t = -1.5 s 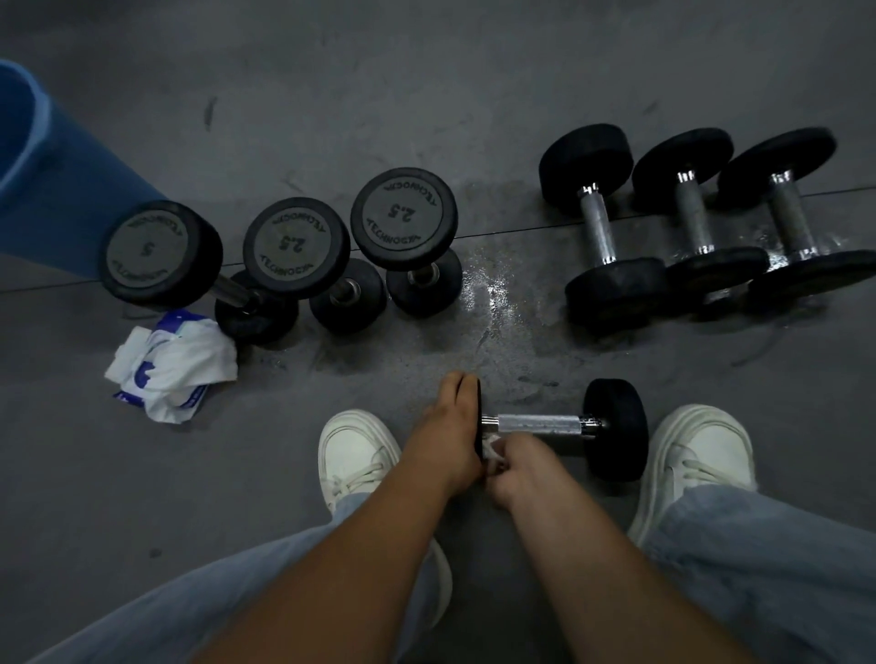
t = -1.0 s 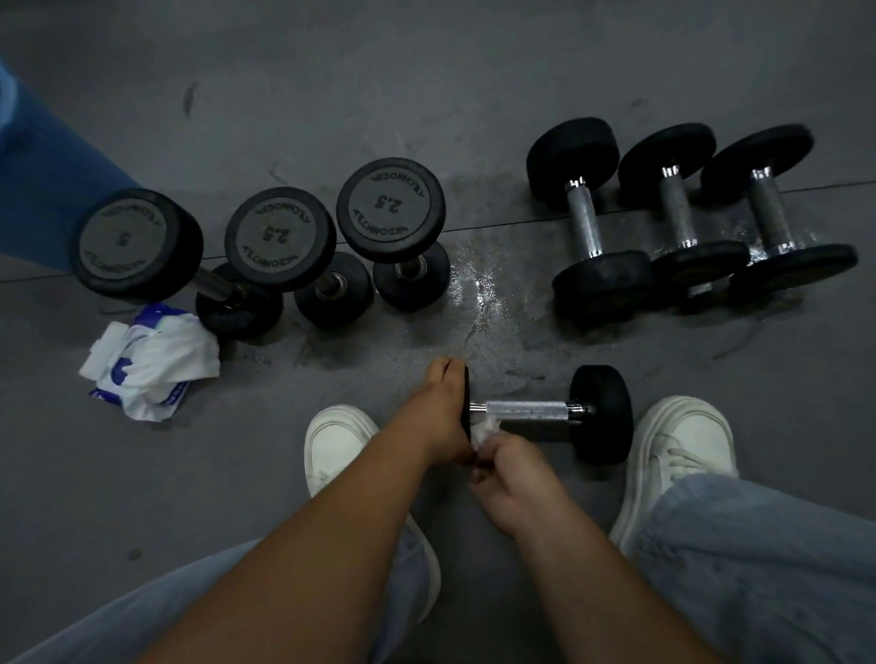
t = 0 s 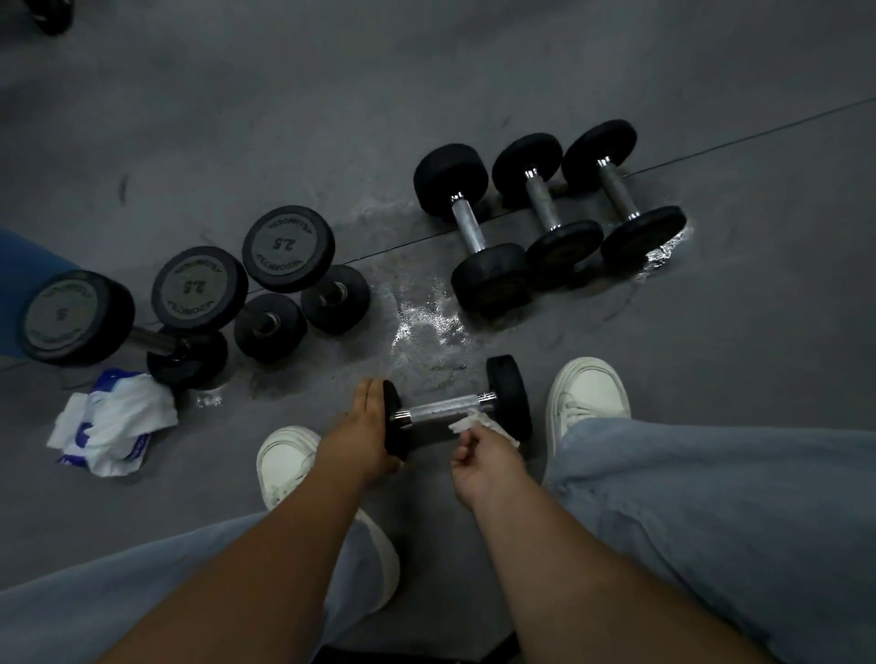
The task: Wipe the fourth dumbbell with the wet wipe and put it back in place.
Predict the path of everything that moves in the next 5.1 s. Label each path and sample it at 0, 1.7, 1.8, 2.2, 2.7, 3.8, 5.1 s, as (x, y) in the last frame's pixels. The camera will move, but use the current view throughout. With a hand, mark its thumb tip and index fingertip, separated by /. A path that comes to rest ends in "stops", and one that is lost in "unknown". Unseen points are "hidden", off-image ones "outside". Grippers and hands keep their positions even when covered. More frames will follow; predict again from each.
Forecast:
crumpled white wet wipe: (482, 424) hidden (481, 389) (483, 383) (476, 407) (466, 384) (477, 377)

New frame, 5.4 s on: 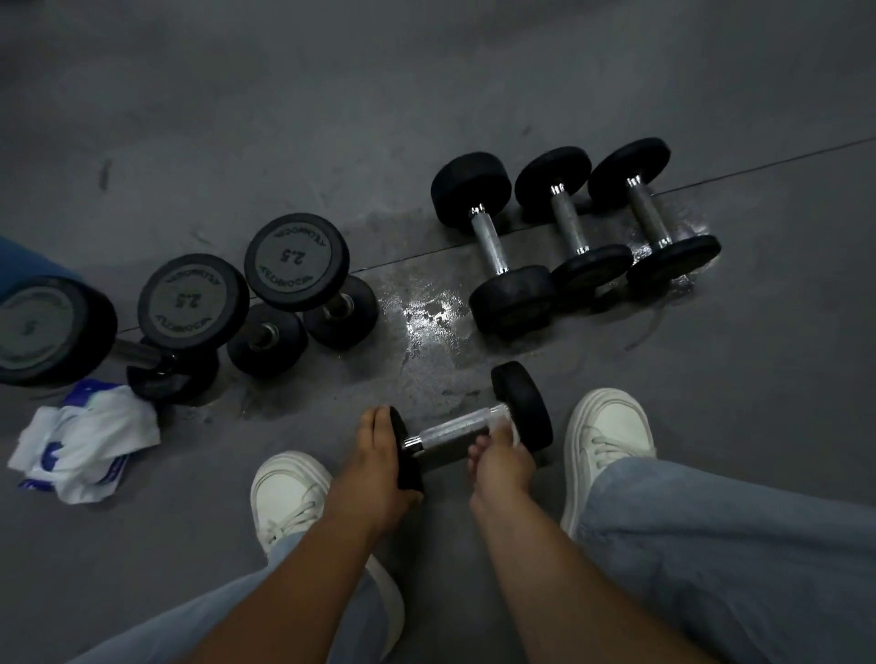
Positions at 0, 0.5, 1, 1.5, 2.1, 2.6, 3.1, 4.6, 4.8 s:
crumpled white wet wipe: (501, 420) (493, 420) (486, 420) (457, 435) (436, 382) (445, 387) (495, 406) (490, 398) (484, 400)
left hand: (421, 491)/(383, 401) (419, 490)/(383, 398) (421, 492)/(382, 399) (437, 455)/(388, 405) (425, 378)/(424, 379) (446, 391)/(444, 379) (491, 376)/(482, 370) (392, 501)/(407, 419) (397, 503)/(407, 417)
right hand: (497, 426)/(483, 433) (488, 415)/(483, 407) (493, 407)/(475, 414) (469, 423)/(444, 435) (447, 382)/(443, 381) (457, 403)/(454, 395) (511, 451)/(506, 452) (490, 408)/(483, 411) (494, 411)/(488, 410)

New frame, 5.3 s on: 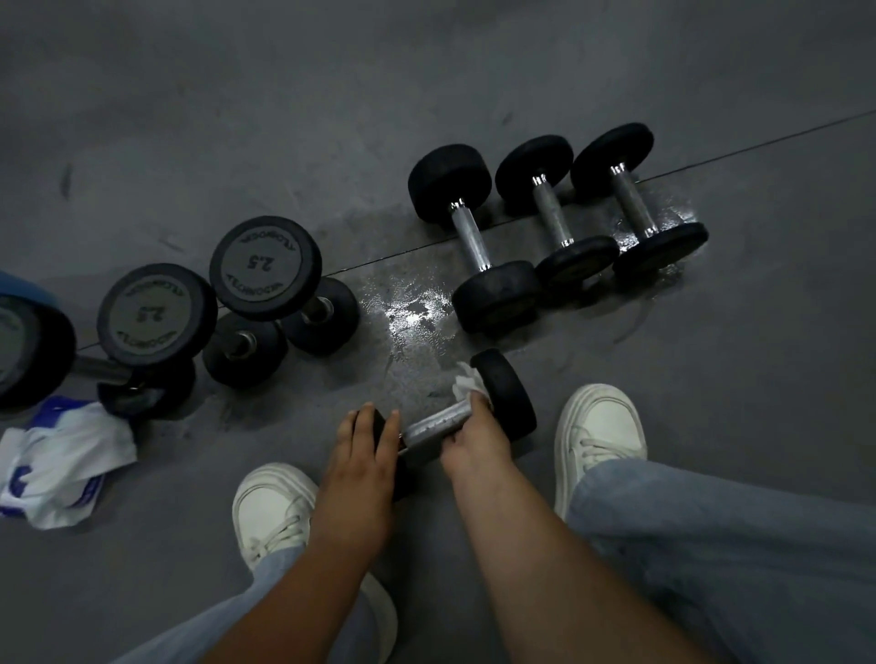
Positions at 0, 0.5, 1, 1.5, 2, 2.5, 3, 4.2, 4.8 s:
crumpled white wet wipe: (469, 383) (477, 400) (471, 387) (475, 401) (477, 402) (470, 388) (476, 401) (473, 394) (411, 370)
left hand: (383, 519)/(392, 424) (381, 500)/(385, 407) (406, 493)/(365, 396) (402, 471)/(372, 406) (401, 457)/(355, 413) (397, 459)/(350, 413) (397, 459)/(350, 408) (401, 463)/(344, 419) (398, 436)/(353, 408)
right hand: (465, 394)/(461, 391) (469, 412)/(466, 409) (464, 392)/(461, 386) (467, 404)/(464, 394) (473, 410)/(470, 408) (462, 398)/(456, 397) (468, 401)/(462, 398) (469, 400)/(461, 397) (431, 403)/(411, 392)

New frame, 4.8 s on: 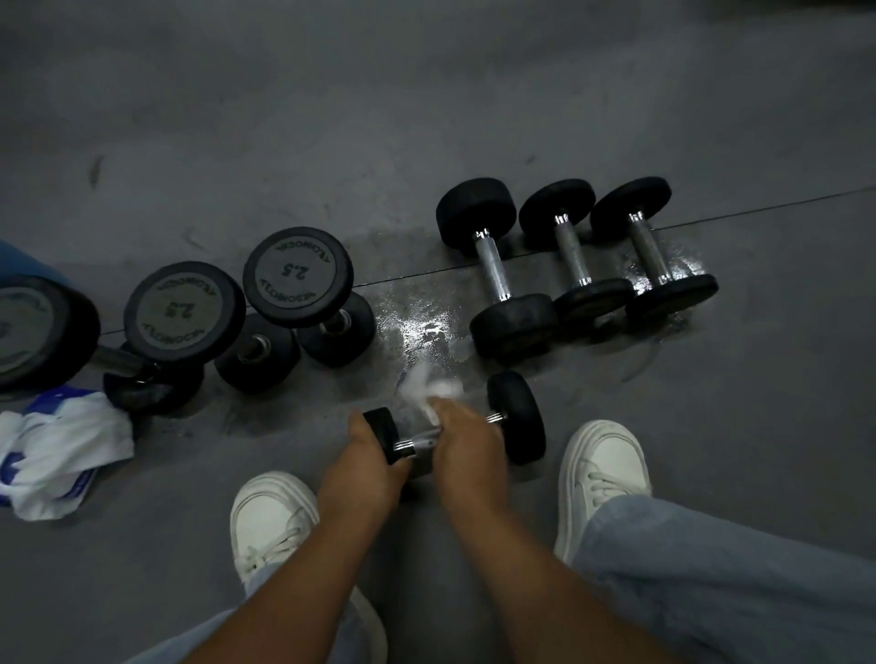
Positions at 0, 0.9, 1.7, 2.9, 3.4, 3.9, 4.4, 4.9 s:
crumpled white wet wipe: (428, 390) (420, 413) (409, 412) (453, 393) (453, 390) (457, 398) (438, 410) (429, 407)
left hand: (408, 456)/(365, 423) (407, 467)/(374, 401) (408, 454)/(372, 419) (411, 463)/(342, 392) (398, 453)/(359, 402) (398, 456)/(351, 394) (411, 443)/(367, 416) (396, 478)/(370, 392)
right hand: (447, 425)/(426, 413) (429, 463)/(411, 419) (393, 470)/(400, 445) (447, 422)/(439, 410) (446, 428)/(436, 403) (444, 433)/(424, 411) (438, 442)/(418, 415) (432, 444)/(414, 418)

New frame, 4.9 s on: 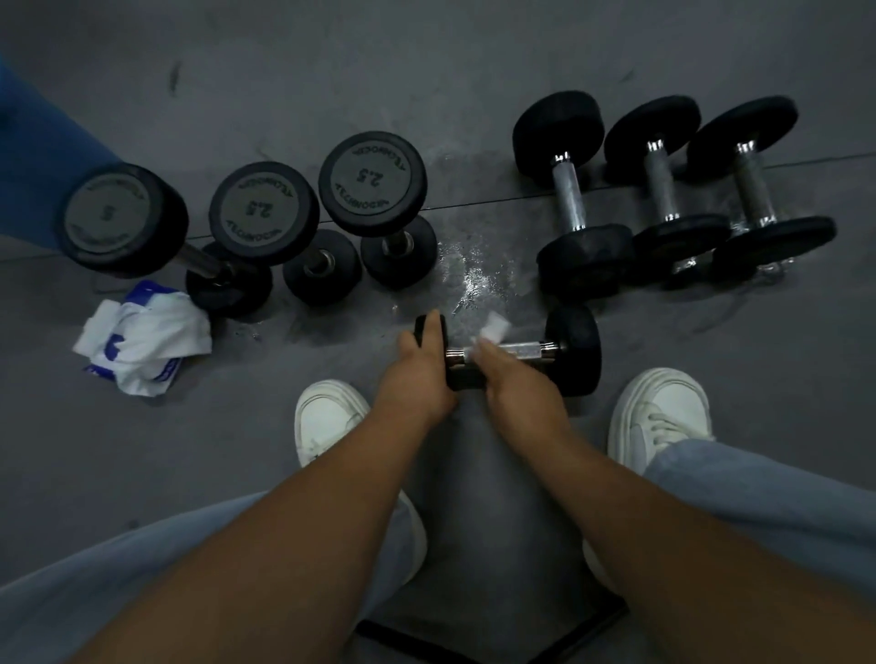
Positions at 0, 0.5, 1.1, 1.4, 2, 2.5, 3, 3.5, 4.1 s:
crumpled white wet wipe: (490, 331) (498, 320) (522, 328) (496, 326) (480, 333) (520, 324) (540, 332) (502, 345) (478, 327)
left hand: (451, 396)/(432, 311) (454, 373)/(435, 304) (458, 353)/(410, 297) (458, 384)/(421, 310) (460, 375)/(423, 305) (456, 382)/(422, 305) (459, 364)/(419, 311) (462, 380)/(419, 315) (461, 382)/(418, 315)
right hand: (489, 367)/(474, 341) (505, 357)/(487, 331) (497, 357)/(485, 338) (485, 367)/(469, 342) (488, 369)/(473, 359) (525, 347)/(522, 322) (521, 357)/(513, 335) (486, 362)/(482, 378) (476, 365)/(455, 336)

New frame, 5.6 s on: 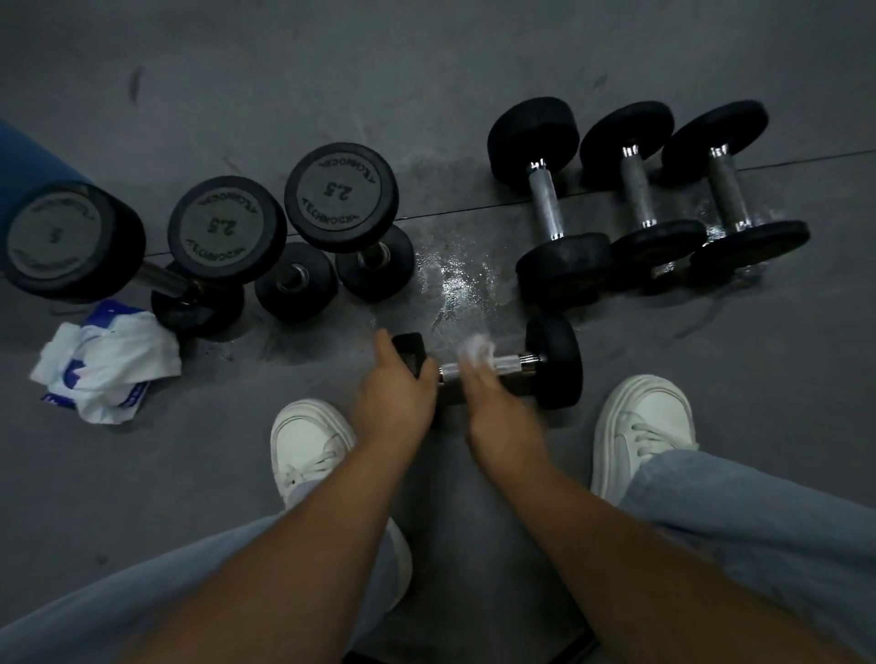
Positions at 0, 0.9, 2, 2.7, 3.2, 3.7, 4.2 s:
black dumbbell with chrome handle: (483, 367) (483, 377) (478, 359) (476, 353) stops
crumpled white wet wipe: (476, 350) (504, 347) (484, 352) (458, 345) (485, 336) (484, 328) (449, 343)
left hand: (433, 365)/(386, 329) (436, 373)/(405, 354) (435, 407)/(397, 325) (433, 398)/(397, 317) (435, 392)/(398, 313) stops
right hand: (475, 405)/(452, 354) (500, 379)/(483, 336) (499, 363)/(488, 348) (479, 347)/(462, 319) (481, 367)/(466, 342) (496, 337)/(492, 321) (471, 394)/(445, 345)

